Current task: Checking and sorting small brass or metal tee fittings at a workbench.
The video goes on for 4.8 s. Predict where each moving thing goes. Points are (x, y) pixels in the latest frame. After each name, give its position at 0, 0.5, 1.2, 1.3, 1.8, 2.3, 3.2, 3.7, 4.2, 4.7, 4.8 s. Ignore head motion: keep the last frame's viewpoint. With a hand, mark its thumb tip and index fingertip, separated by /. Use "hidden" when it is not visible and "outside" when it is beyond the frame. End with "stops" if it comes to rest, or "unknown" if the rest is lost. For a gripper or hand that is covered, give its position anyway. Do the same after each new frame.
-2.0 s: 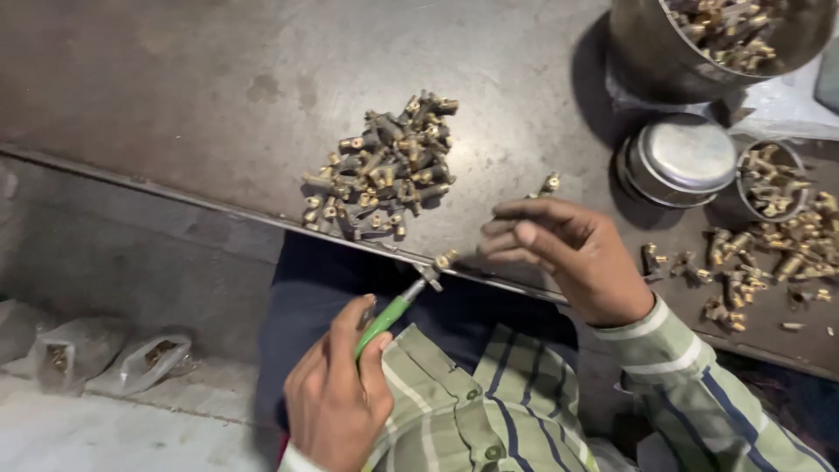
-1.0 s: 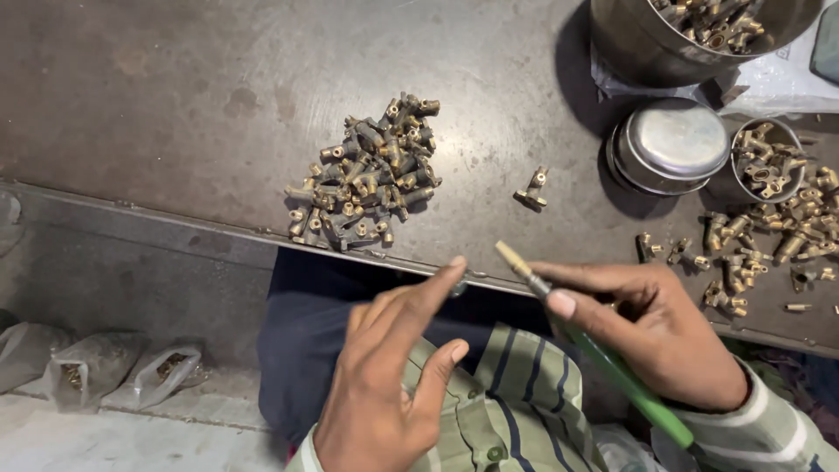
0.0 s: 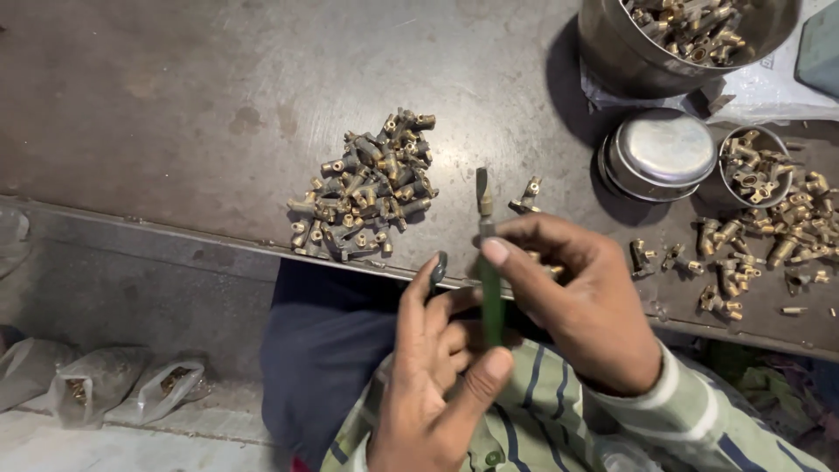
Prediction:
green-handled tool: (492, 291) (472, 286) (452, 299) (453, 301) (476, 320) (456, 312) (472, 335) (443, 322) (399, 311) (364, 310) (359, 308)
brass tee fitting: (551, 270) (563, 234) (537, 242) (530, 250) (537, 251) (544, 235) (556, 259) (524, 266) outside hidden hidden
brass tee fitting: (416, 121) (416, 121) (416, 121) (416, 121) (416, 121) (416, 121) (416, 121) (416, 121) (416, 121) (411, 122) (429, 131)
left hand: (500, 354)/(438, 259) (431, 325)/(450, 285) (421, 321)/(413, 292) (400, 326)/(421, 293) (454, 336)/(443, 309) (446, 326)/(422, 281) (445, 338)/(443, 289) (398, 353)/(409, 325) (394, 319)/(360, 271) (360, 315)/(325, 282) (355, 316)/(320, 282)
right hand: (506, 256)/(493, 252) (580, 202)/(548, 193) (578, 230)/(545, 210) (560, 239)/(541, 234) (567, 242)/(548, 230) (594, 209)/(560, 193) (600, 244)/(566, 230) (548, 260)/(530, 248) (646, 118)/(644, 110) (425, 124)/(421, 109) (455, 131)/(448, 118)

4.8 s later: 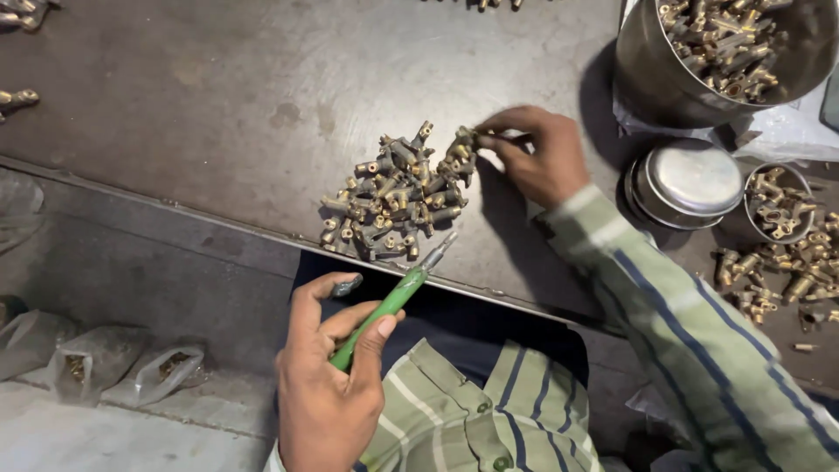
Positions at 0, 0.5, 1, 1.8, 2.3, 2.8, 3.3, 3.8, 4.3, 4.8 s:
green-handled tool: (388, 308) (441, 294) (456, 290) (417, 338) (470, 337) (458, 334) (527, 337) (628, 395) (626, 390) (457, 299)
brass tee fitting: hidden (480, 156) (530, 230) (471, 287) (538, 270) (511, 277) (563, 305) (625, 337) (594, 296) (562, 253)
left hand: (384, 316)/(352, 279) (434, 304)/(408, 258) (444, 307)/(426, 263) (411, 351)/(382, 310) (458, 347)/(432, 295) (444, 342)/(421, 293) (503, 352)/(461, 276) (470, 345)/(523, 271) (465, 333)/(533, 279) (436, 320)/(416, 288)
right hand: (487, 142)/(482, 129) (491, 167)/(505, 152) (557, 232)/(542, 215) (559, 228)/(541, 215) (559, 238)/(533, 221) (509, 286)/(498, 260) (542, 304)/(513, 289) (579, 340)/(552, 305) (578, 328)/(539, 299) (586, 243)/(549, 222)

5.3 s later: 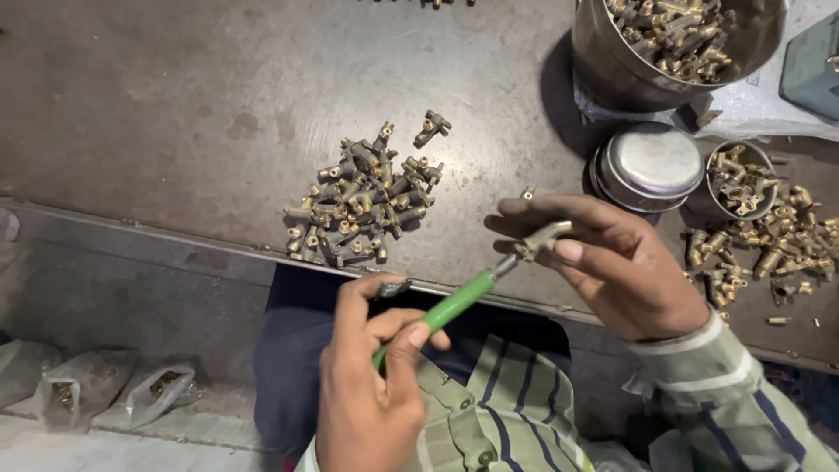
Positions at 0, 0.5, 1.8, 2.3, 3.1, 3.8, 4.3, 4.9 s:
green-handled tool: (443, 312) (444, 308) (445, 329) (455, 337) (448, 339) (475, 269) (378, 305) (464, 277)
brass tee fitting: (540, 241) (528, 242) (610, 189) (531, 264) (546, 259) hidden hidden hidden
brass tee fitting: (431, 127) (431, 127) (431, 127) (431, 127) (431, 127) (431, 127) (439, 119) (527, 228)
left hand: (417, 323)/(400, 280) (422, 335)/(410, 312) (418, 349)/(410, 302) (428, 351)/(416, 313) (439, 346)/(423, 306) (460, 293)/(447, 236) (364, 324)/(340, 282) (446, 307)/(446, 270)
right hand: (570, 239)/(535, 200) (567, 236)/(537, 215) (640, 197)/(614, 205) (560, 249)/(541, 234) (578, 253)/(560, 237) (560, 195)/(542, 192) (423, 128)/(441, 111) (538, 246)/(523, 206)

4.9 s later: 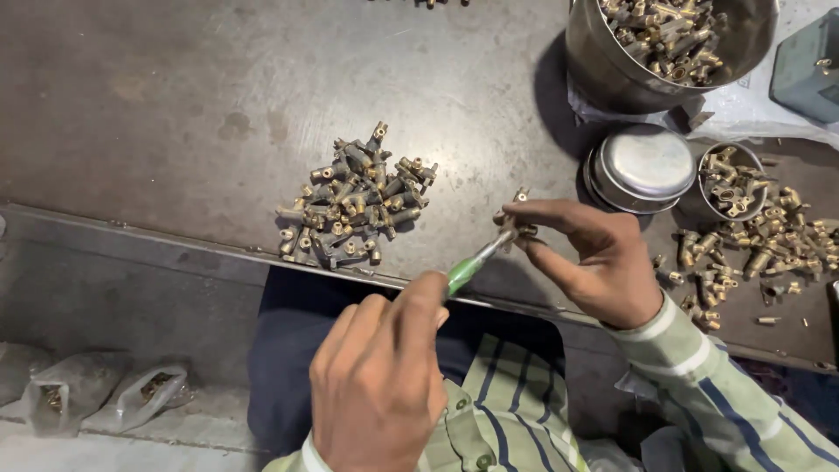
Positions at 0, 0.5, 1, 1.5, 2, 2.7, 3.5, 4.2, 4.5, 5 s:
green-handled tool: (454, 281) (365, 380) (430, 325) (563, 348) (594, 383) (407, 288) (432, 306) (436, 305) (455, 318) (442, 315)
brass tee fitting: (516, 231) (413, 317) (505, 223) hidden hidden (497, 259) (509, 252) (510, 244) (518, 247) (533, 245)
left hand: (435, 310)/(435, 273) (368, 383)/(342, 359) (417, 332)/(398, 284) (452, 354)/(426, 265) (429, 342)/(470, 271) (410, 309)/(385, 269) (413, 324)/(405, 285) (438, 306)/(419, 270) (437, 321)/(431, 280) (438, 319)/(415, 264)
right hand: (529, 248)/(513, 208) (484, 270)/(473, 218) (539, 197)/(515, 184) (535, 300)/(509, 274) (544, 322)/(510, 297) (515, 242)/(482, 222) (536, 242)/(514, 227) (539, 238)/(521, 224) (544, 240)/(528, 226) (557, 246)/(528, 224)

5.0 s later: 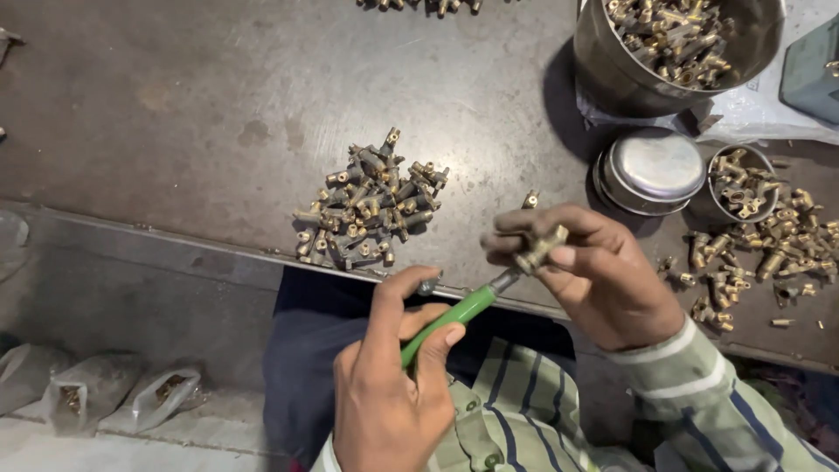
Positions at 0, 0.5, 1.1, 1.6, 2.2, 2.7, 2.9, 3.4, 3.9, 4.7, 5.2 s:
green-handled tool: (452, 319) (466, 340) (472, 343) (444, 321) (467, 304) (470, 356) (464, 325) (435, 313) (340, 329) (451, 292) (380, 345)
brass tee fitting: (540, 249) (534, 266) (591, 201) (532, 262) (530, 257) (545, 272) (542, 266) (723, 46) hidden hidden hidden
brass tee fitting: hidden hidden hidden hidden hidden hidden hidden hidden (434, 174) (509, 230) (425, 287)
left hand: (447, 322)/(425, 268) (452, 343)/(453, 305) (460, 329)/(473, 301) (448, 327)/(423, 279) (459, 307)/(453, 282) (461, 339)/(475, 307) (462, 338)/(440, 299) (443, 317)/(408, 261) (345, 347)/(295, 289) (446, 313)/(434, 267) (377, 354)/(346, 317)
right hand: (564, 251)/(536, 230) (555, 260)/(537, 239) (624, 198)/(599, 191) (603, 253)/(548, 260) (555, 252)/(538, 235) (569, 270)/(551, 252) (566, 265)/(548, 245) (790, 49)/(766, 27) (437, 170)/(436, 149) (517, 240)/(522, 232) (508, 234)/(488, 221)

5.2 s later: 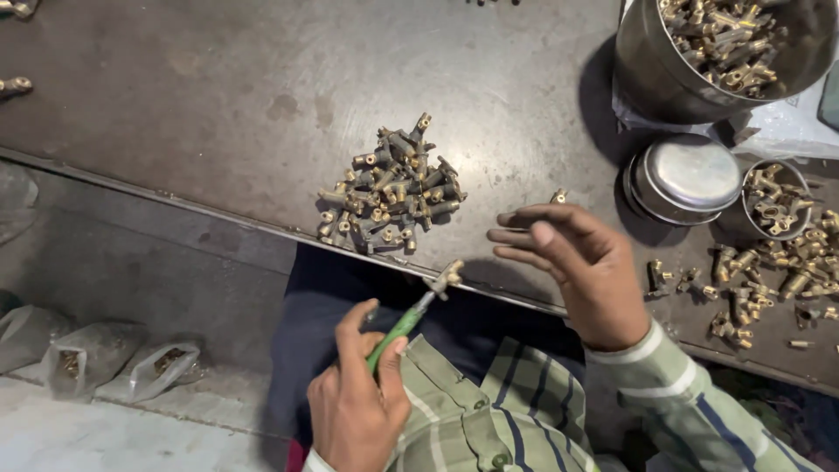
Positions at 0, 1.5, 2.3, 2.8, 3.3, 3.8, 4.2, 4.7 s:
green-handled tool: (397, 333) (633, 390) (457, 294) (489, 305) (470, 328) (489, 319) (492, 326) (491, 338)
brass tee fitting: (447, 278) hidden (565, 259) (570, 246) (586, 258) (564, 259) (578, 259) (576, 267)
left hand: (393, 342)/(365, 302) (445, 328)/(518, 259) (438, 309)/(405, 267) (479, 318)/(462, 287) (443, 340)/(430, 299) (481, 331)/(455, 278) (475, 334)/(460, 302) (466, 350)/(466, 316)
right hand: (541, 230)/(519, 216) (587, 317)/(549, 291) (590, 244)/(549, 226) (600, 239)/(565, 210) (606, 271)/(583, 233) (591, 247)/(576, 228) (597, 262)/(584, 222) (594, 271)/(577, 251)

